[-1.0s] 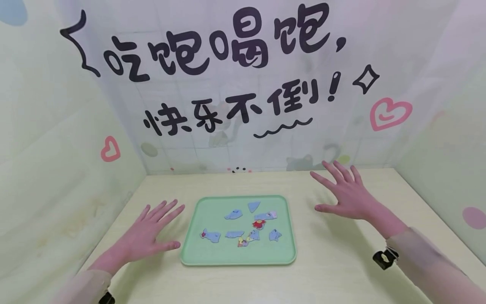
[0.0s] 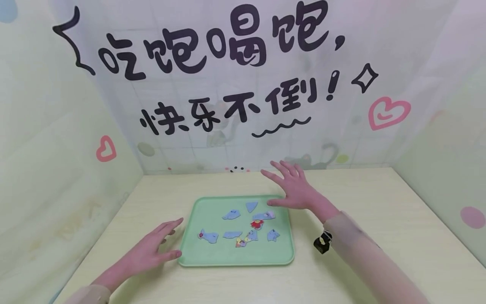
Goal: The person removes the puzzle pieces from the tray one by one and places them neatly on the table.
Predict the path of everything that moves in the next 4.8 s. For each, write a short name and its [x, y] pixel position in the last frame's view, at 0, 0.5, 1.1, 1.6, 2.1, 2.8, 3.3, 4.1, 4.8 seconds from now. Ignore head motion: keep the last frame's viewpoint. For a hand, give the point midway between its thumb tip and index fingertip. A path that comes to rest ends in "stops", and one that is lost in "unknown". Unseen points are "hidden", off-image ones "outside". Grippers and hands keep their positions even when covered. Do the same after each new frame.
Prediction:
blue triangular puzzle piece: [251, 206] [251, 206] [251, 206] [251, 206] [251, 205] [251, 206] [259, 196] [275, 189] [292, 187]
left hand: [176, 234] [176, 237] [176, 243] stops
right hand: [257, 186] [244, 186] [242, 195] [241, 201] [241, 206] [241, 207] [248, 197] [265, 188] [283, 186]

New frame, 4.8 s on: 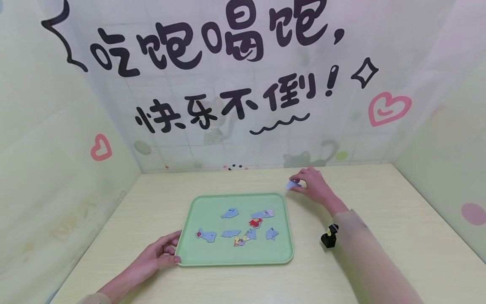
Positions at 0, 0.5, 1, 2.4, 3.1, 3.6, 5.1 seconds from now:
blue triangular puzzle piece: [291, 185] [297, 193] stops
right hand: [282, 185] [287, 193] [288, 194] [287, 194] [281, 186] [266, 192] [258, 214]

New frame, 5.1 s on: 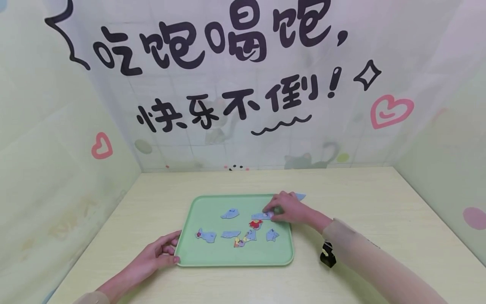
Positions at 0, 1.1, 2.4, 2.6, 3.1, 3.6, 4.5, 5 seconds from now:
long blue puzzle piece with pink end: [262, 216] [274, 201] [326, 182] [329, 182] [327, 191] [325, 196] stops
right hand: [259, 215] [272, 200] [322, 183] [325, 183] [323, 190] [319, 195] stops

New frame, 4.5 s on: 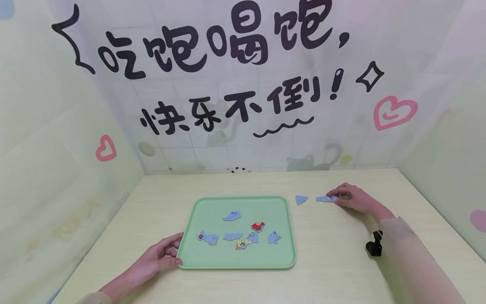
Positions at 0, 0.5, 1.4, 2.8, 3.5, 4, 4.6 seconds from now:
right hand: [322, 198] [322, 198] [322, 199] [295, 195] [271, 217] [265, 228] [263, 238]

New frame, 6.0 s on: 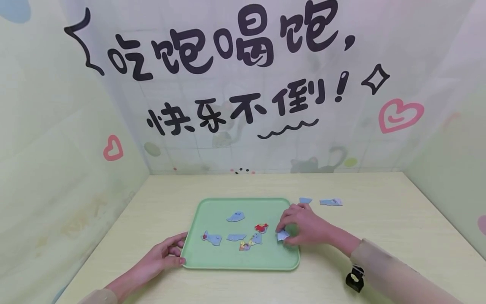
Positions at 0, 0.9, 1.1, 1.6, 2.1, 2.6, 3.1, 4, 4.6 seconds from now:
small blue star-like puzzle piece: [283, 236] [300, 214] [307, 209] [325, 198] [339, 192] [348, 192] [351, 196] [354, 201] [354, 200]
right hand: [273, 236] [291, 216] [297, 210] [315, 198] [328, 192] [339, 191] [341, 195] [344, 200] [343, 200]

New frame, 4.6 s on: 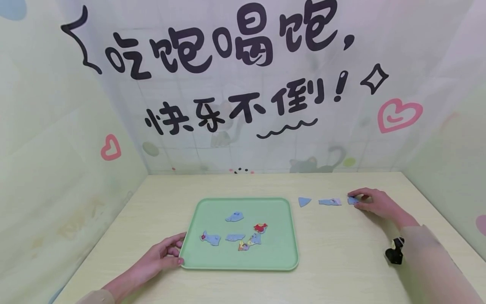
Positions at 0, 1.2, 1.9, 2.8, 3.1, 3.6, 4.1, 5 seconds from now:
right hand: [342, 200] [341, 201] [341, 201] [310, 188] [287, 193] [264, 208] [251, 221] [250, 230]

